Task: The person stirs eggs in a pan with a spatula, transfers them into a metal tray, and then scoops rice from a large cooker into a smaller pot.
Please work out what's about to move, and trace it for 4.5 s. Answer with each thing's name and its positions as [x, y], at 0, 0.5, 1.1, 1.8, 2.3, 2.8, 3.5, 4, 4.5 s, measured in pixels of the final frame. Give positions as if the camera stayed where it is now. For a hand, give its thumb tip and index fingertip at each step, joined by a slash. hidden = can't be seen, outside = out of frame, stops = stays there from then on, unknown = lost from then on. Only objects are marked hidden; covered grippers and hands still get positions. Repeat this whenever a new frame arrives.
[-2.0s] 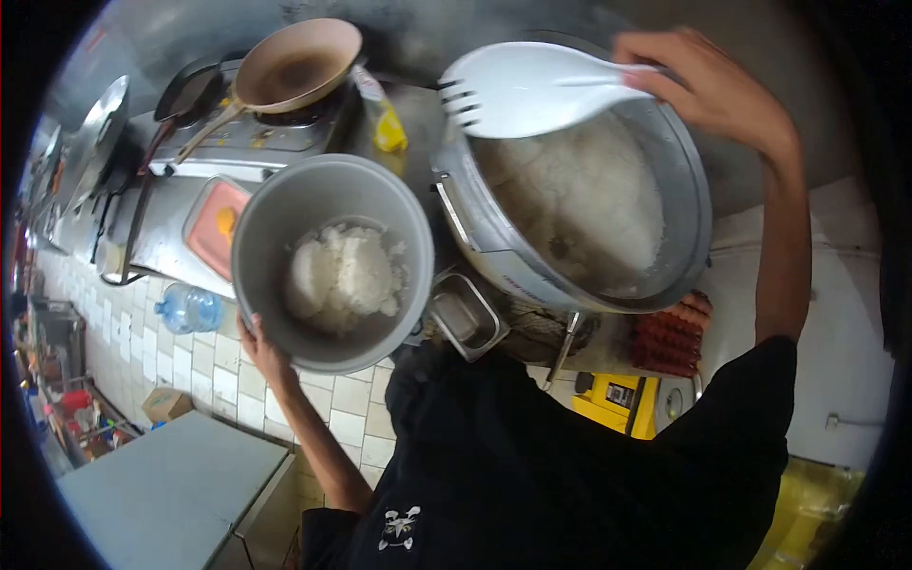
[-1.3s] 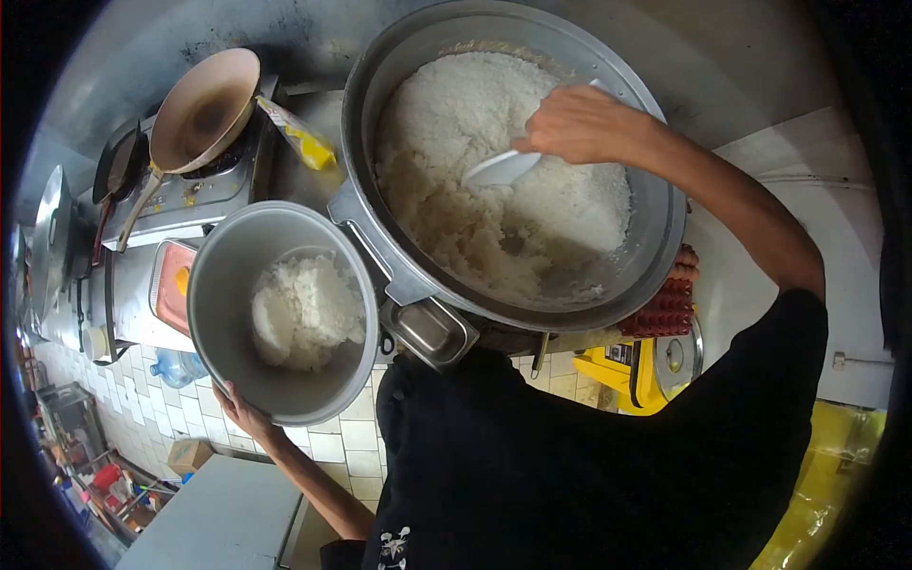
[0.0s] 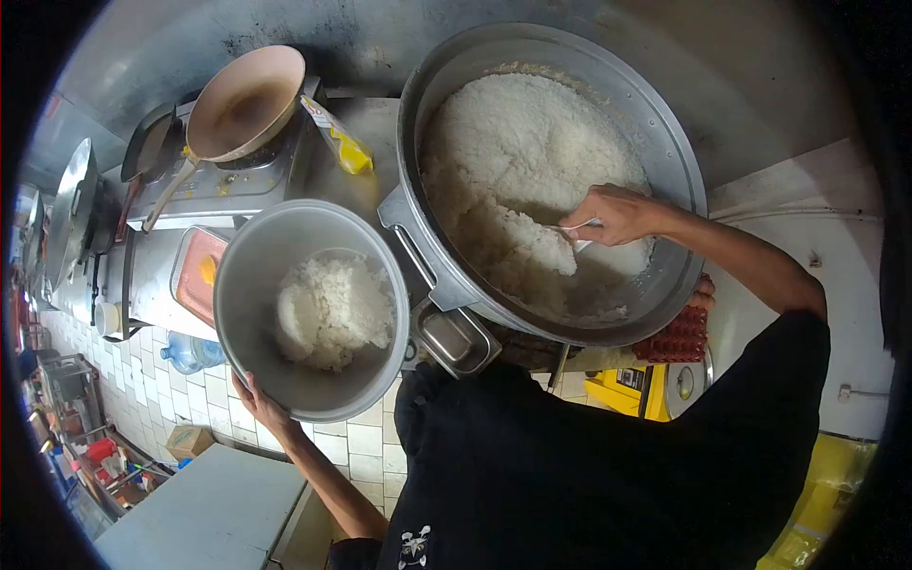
white plastic rice paddle: [567, 234] [615, 198] [277, 295] [657, 264] [594, 276] [550, 261] [601, 235] [402, 181] [574, 123]
right hand: [577, 237]/[578, 234] [627, 208]/[629, 213] [329, 284]/[317, 266] [690, 243]/[698, 243] [616, 256]/[627, 258] [560, 252]/[576, 257] [605, 225]/[613, 228] [436, 174]/[430, 171] [683, 148]/[666, 131]

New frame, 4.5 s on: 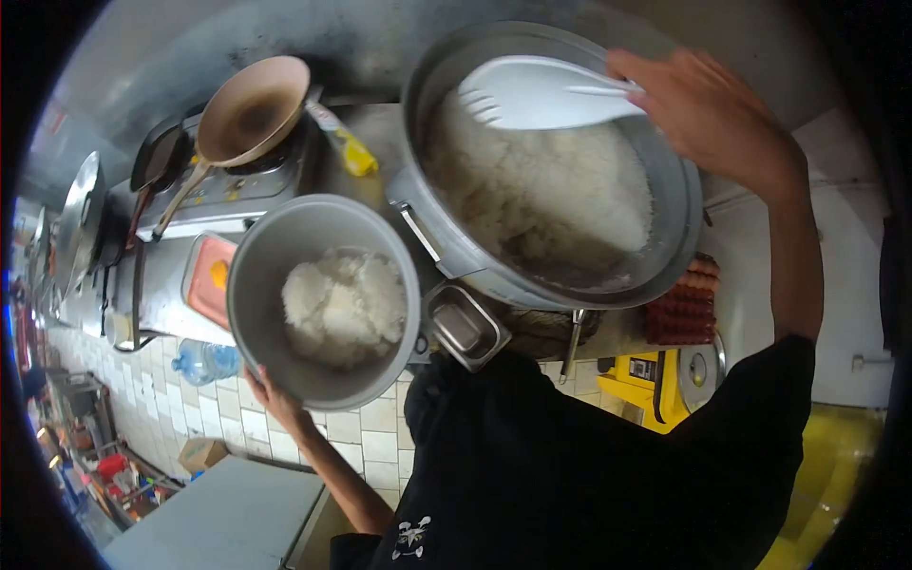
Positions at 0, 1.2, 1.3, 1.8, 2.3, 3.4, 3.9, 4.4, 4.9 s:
white plastic rice paddle: [556, 94] [638, 190] [636, 188] [636, 205] hidden [282, 252] [552, 110] [465, 149] [473, 130]
right hand: [656, 104]/[638, 92] [665, 192]/[656, 191] [664, 195]/[657, 193] [648, 206]/[647, 204] [612, 219]/[611, 215] [326, 214]/[322, 206] [627, 92]/[603, 88] [495, 131]/[507, 131] [471, 157]/[482, 154]

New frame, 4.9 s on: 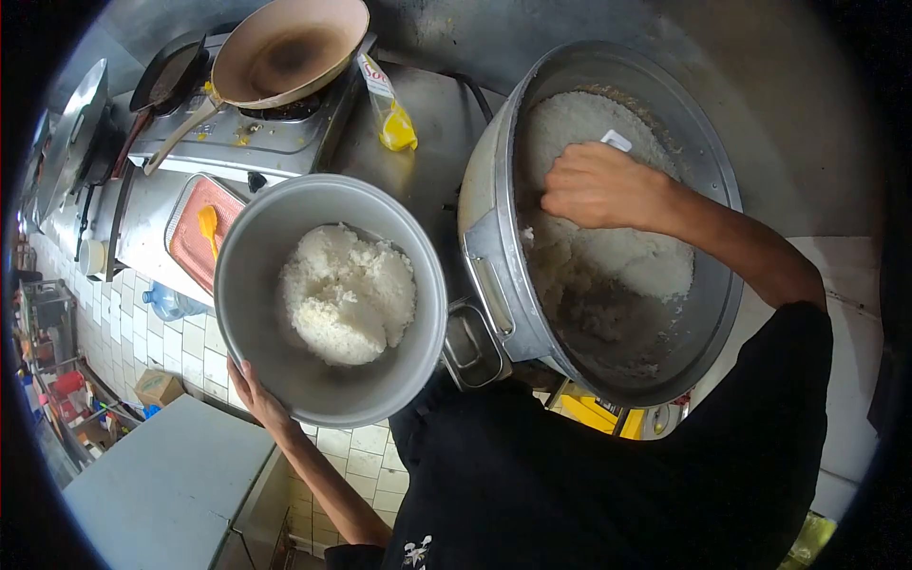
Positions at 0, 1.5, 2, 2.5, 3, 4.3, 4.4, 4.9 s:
white plastic rice paddle: [570, 174] [736, 220] [318, 285] [732, 239] [657, 229] [682, 266] [716, 252] [335, 302]
right hand: [559, 207]/[569, 205] [735, 237]/[725, 234] [375, 285]/[359, 262] [790, 268]/[782, 252] [698, 242]/[682, 229] [679, 270]/[678, 268] [712, 253]/[708, 252] [396, 301]/[393, 291]

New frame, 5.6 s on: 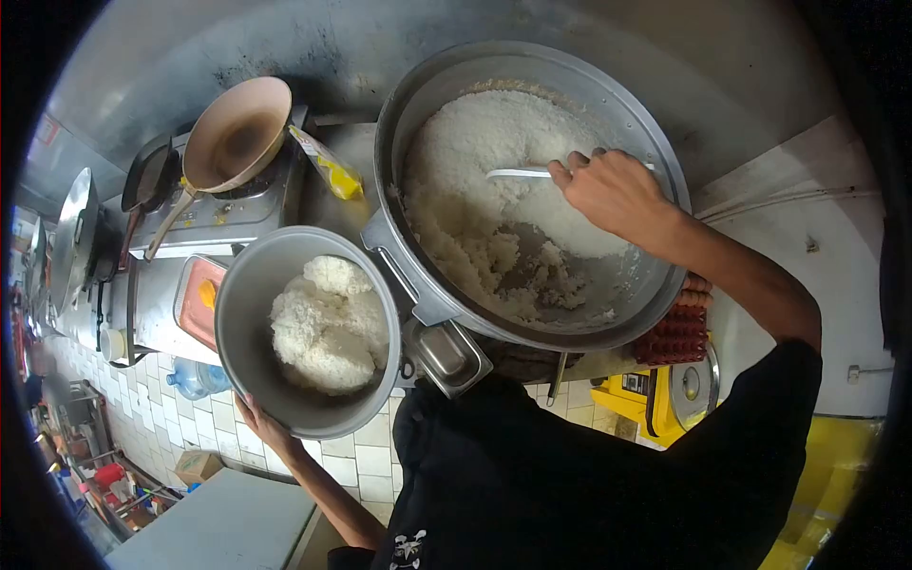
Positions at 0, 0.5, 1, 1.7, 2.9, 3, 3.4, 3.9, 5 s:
white plastic rice paddle: [530, 172] [525, 223] [583, 254] [286, 316] [424, 175] [421, 177] [464, 200] [505, 222] [592, 141]
right hand: [585, 178]/[578, 165] [537, 199]/[544, 197] [583, 257]/[594, 259] [330, 311]/[294, 294] [458, 148]/[465, 147] [454, 150]/[464, 147] [451, 164]/[462, 161] [524, 214]/[530, 211] [595, 157]/[588, 152]

